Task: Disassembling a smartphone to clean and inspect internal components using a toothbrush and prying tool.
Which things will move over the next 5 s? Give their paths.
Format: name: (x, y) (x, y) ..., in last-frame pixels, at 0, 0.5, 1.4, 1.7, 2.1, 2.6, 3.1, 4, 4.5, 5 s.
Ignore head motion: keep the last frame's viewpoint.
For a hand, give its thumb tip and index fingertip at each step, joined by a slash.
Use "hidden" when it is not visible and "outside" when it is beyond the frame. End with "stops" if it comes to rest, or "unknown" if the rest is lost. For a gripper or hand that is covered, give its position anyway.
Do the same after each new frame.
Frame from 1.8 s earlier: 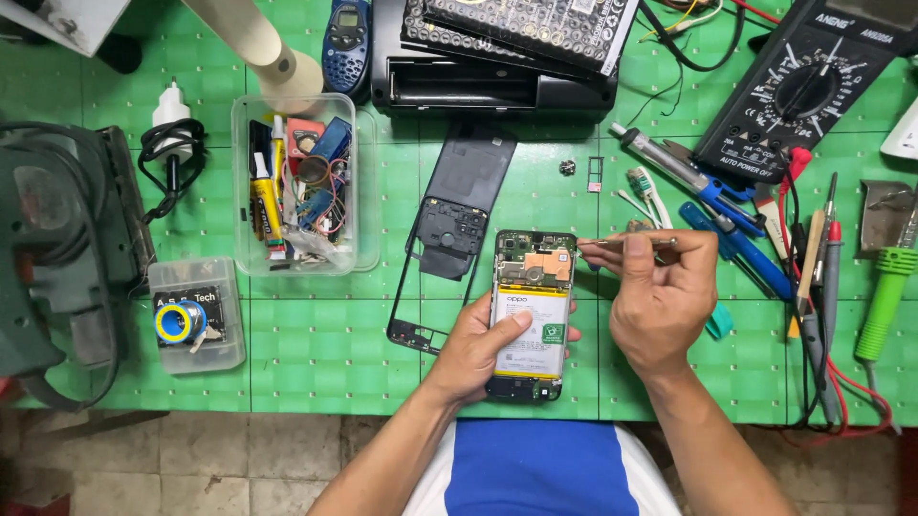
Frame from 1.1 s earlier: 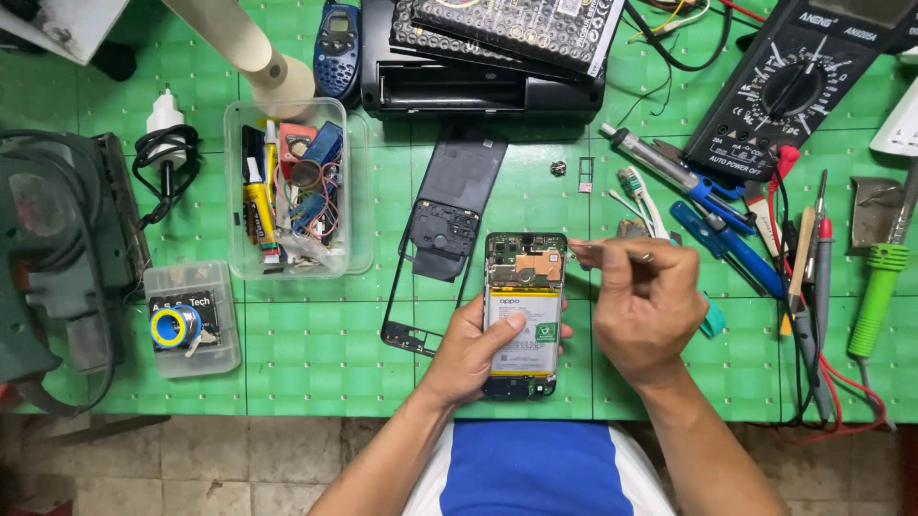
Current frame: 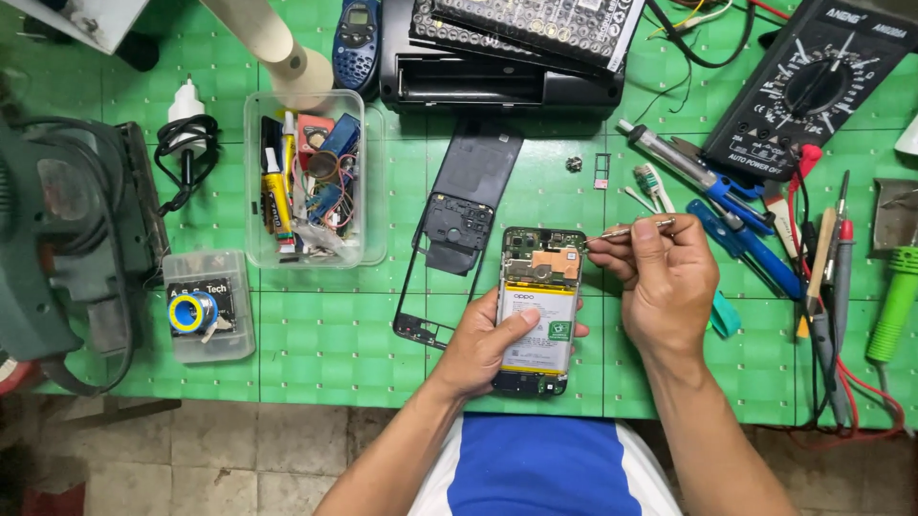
thin metal prying tool: (628, 231) (632, 234) (630, 234) (625, 239) (624, 240) (623, 240) (622, 239) (636, 255) (623, 269) (639, 257)
left hand: (548, 312)/(558, 294) (548, 314)/(558, 294) (551, 318)/(548, 281) (555, 295)/(550, 276) (569, 286)/(548, 287) (573, 287)/(549, 284) (570, 292)/(549, 285) stops
right hand: (650, 221)/(650, 225) (653, 223)/(650, 225) (651, 224)/(645, 227) (644, 227)/(641, 229) (644, 228)/(644, 230) (644, 227)/(644, 231) (643, 226)/(643, 228) (641, 255)/(617, 248) (586, 275)/(587, 270) (592, 265)/(590, 263)

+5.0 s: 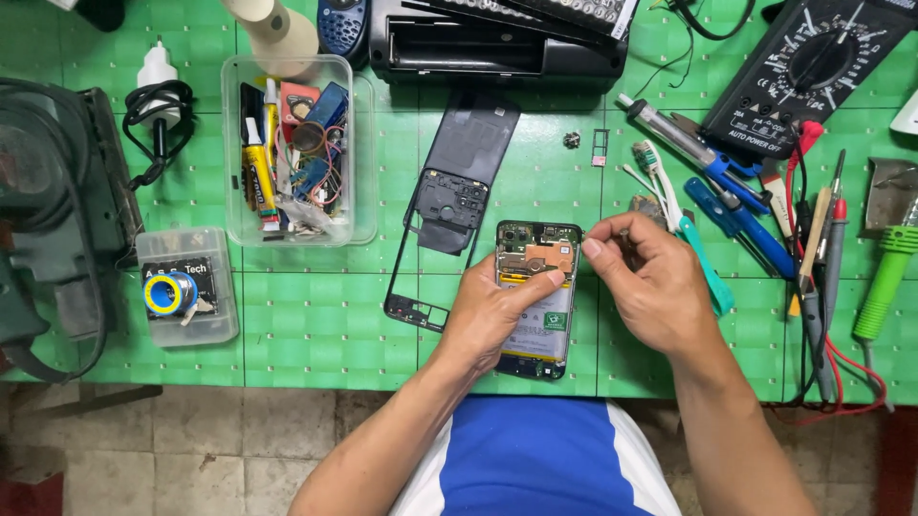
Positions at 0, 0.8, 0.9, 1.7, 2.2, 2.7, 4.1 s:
thin metal prying tool: (640, 235) (666, 216) (674, 218) (637, 229) (631, 227) (625, 233) (621, 219)
right hand: (591, 244)/(588, 241) (667, 212)/(649, 217) (682, 208)/(669, 196) (652, 222)/(633, 219) (640, 217)/(625, 219) (629, 225)/(616, 229) (633, 202)/(615, 214)

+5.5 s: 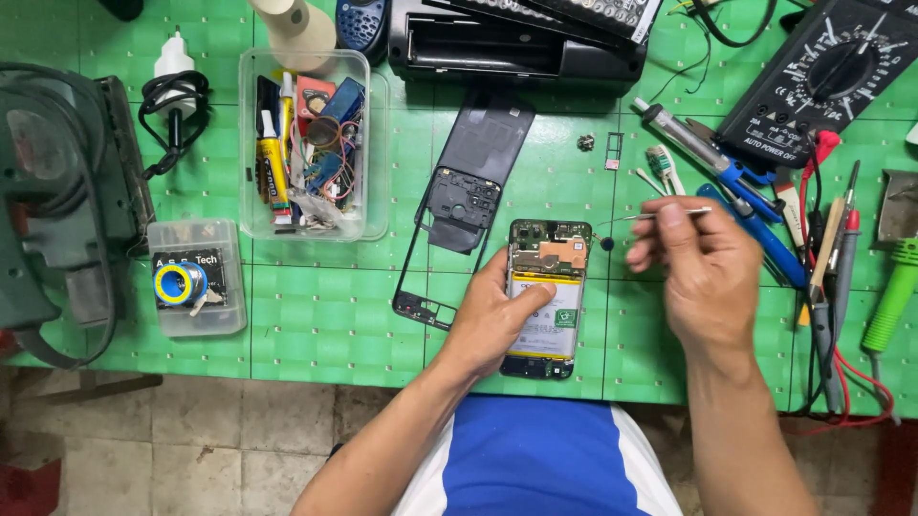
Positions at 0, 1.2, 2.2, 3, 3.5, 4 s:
right hand: (668, 208)/(647, 211) (576, 280)/(586, 219) (572, 274)/(588, 224) (575, 276)/(590, 224) (573, 274)/(592, 226) (575, 269)/(598, 220)

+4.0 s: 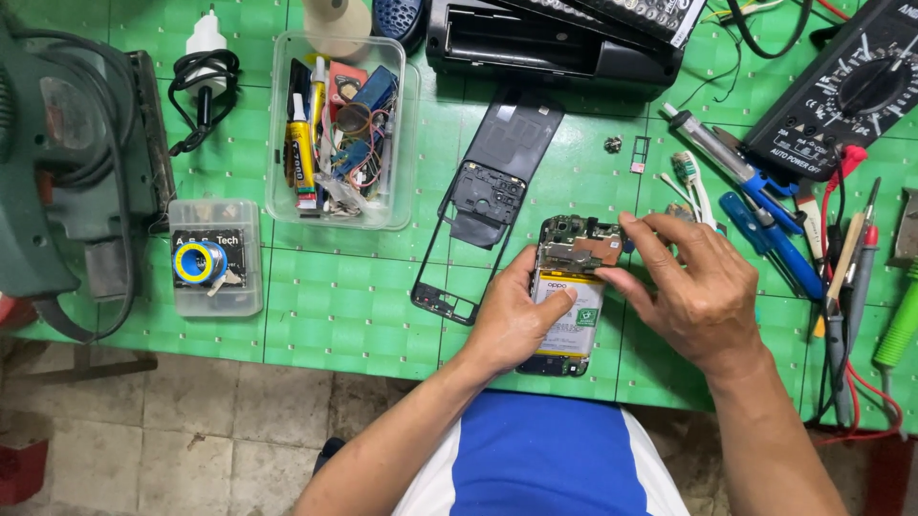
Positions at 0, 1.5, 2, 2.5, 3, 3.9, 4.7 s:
opened smartphone with exposed battery: (567, 301) (556, 279) stops
phone motherboard with copper shield: (581, 245) (716, 278) (694, 277) (679, 253) (665, 250) (610, 271) (566, 261)
left hand: (572, 292)/(571, 262) (565, 273)/(526, 217) (561, 269)/(523, 224) (499, 232)/(451, 175) (562, 268)/(548, 231) (633, 298)/(581, 210) (590, 286)/(522, 207)
right hand: (600, 267)/(627, 219) (722, 314)/(765, 266) (699, 314)/(739, 270) (686, 289)/(728, 242) (671, 288)/(720, 237) (640, 299)/(670, 263) (710, 227)/(726, 215)

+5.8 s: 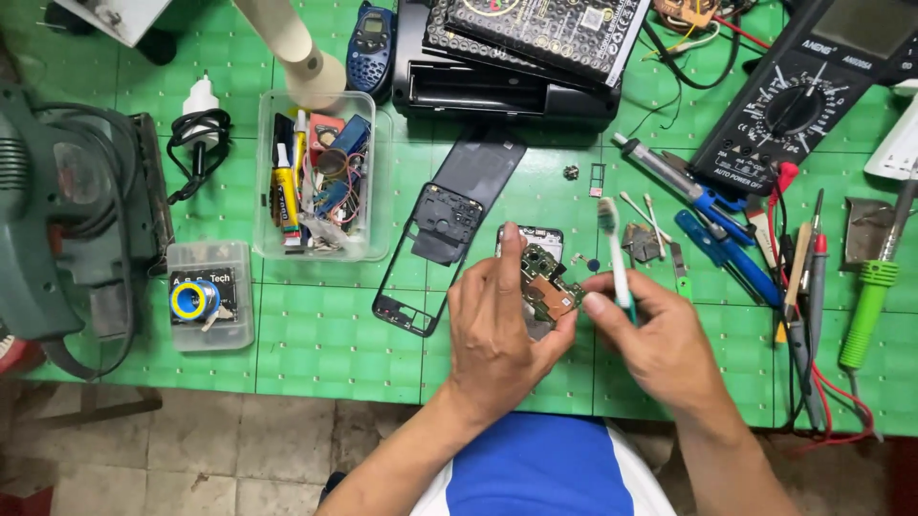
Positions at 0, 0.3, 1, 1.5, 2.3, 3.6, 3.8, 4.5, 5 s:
phone motherboard with copper shield: (546, 284) (548, 284) (546, 289) (523, 275) (507, 247) (512, 246) (516, 246) (515, 248) (533, 244)
white and teal toothbrush: (618, 268) (613, 262) (604, 252) (600, 272) (562, 316) (571, 307) (597, 295) (594, 298) (634, 285)
left hand: (574, 299)/(509, 235) (583, 308)/(511, 239) (499, 274)/(557, 257) (484, 274)/(551, 271) (483, 267)/(514, 215) (489, 271)/(519, 209) (493, 268)/(524, 209) (493, 273)/(526, 211) (549, 285)/(502, 199)
right hand: (587, 300)/(582, 290) (586, 290)/(586, 294) (585, 275)/(588, 292) (619, 289)/(597, 266) (570, 357)/(564, 304) (580, 353)/(580, 299) (596, 334)/(597, 286) (601, 321)/(595, 284) (580, 299)/(587, 284)

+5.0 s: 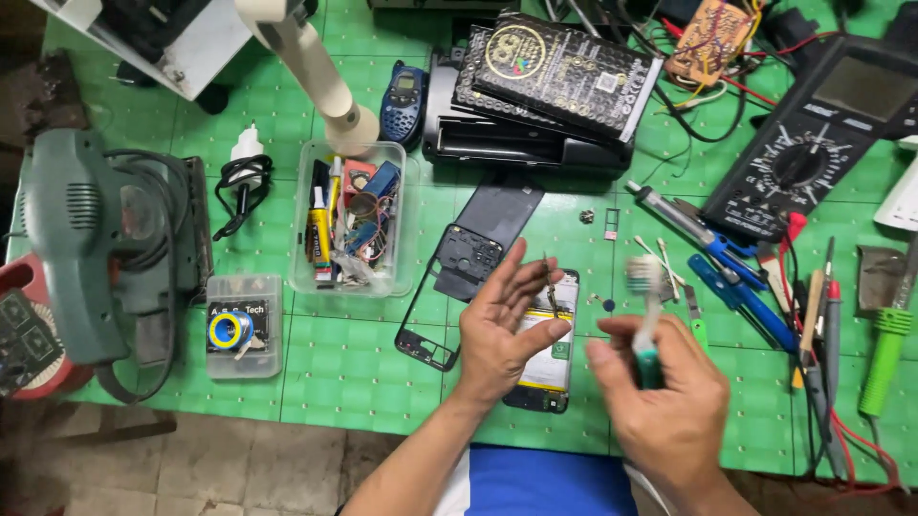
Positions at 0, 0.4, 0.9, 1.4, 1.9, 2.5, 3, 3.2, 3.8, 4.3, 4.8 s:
phone motherboard with copper shield: (551, 287) (552, 291) (556, 282) (558, 283) (561, 285) (560, 289) (553, 292) (549, 300) (545, 304) stops
white and teal toothbrush: (648, 330) (609, 320) (644, 278) (626, 278) (630, 275) (632, 279) (627, 283) (649, 278) (618, 281) (605, 309) (615, 323)
left hand: (567, 327)/(521, 243) (579, 326)/(493, 248) (587, 315)/(502, 250) (581, 308)/(501, 255) (582, 310)/(509, 255) (584, 316)/(508, 254) (578, 316)/(501, 251) (574, 314)/(495, 263) (569, 318)/(491, 271) (568, 320)/(489, 269) (563, 323)/(486, 268)
right hand: (596, 342)/(603, 328) (579, 321)/(586, 320) (604, 298)/(602, 298) (590, 300)/(594, 307) (586, 304)/(595, 316) (584, 304)/(592, 316) (588, 305)/(588, 314) (659, 297)/(648, 275) (622, 292)/(628, 294) (616, 326)/(620, 326) (626, 339)/(633, 344)

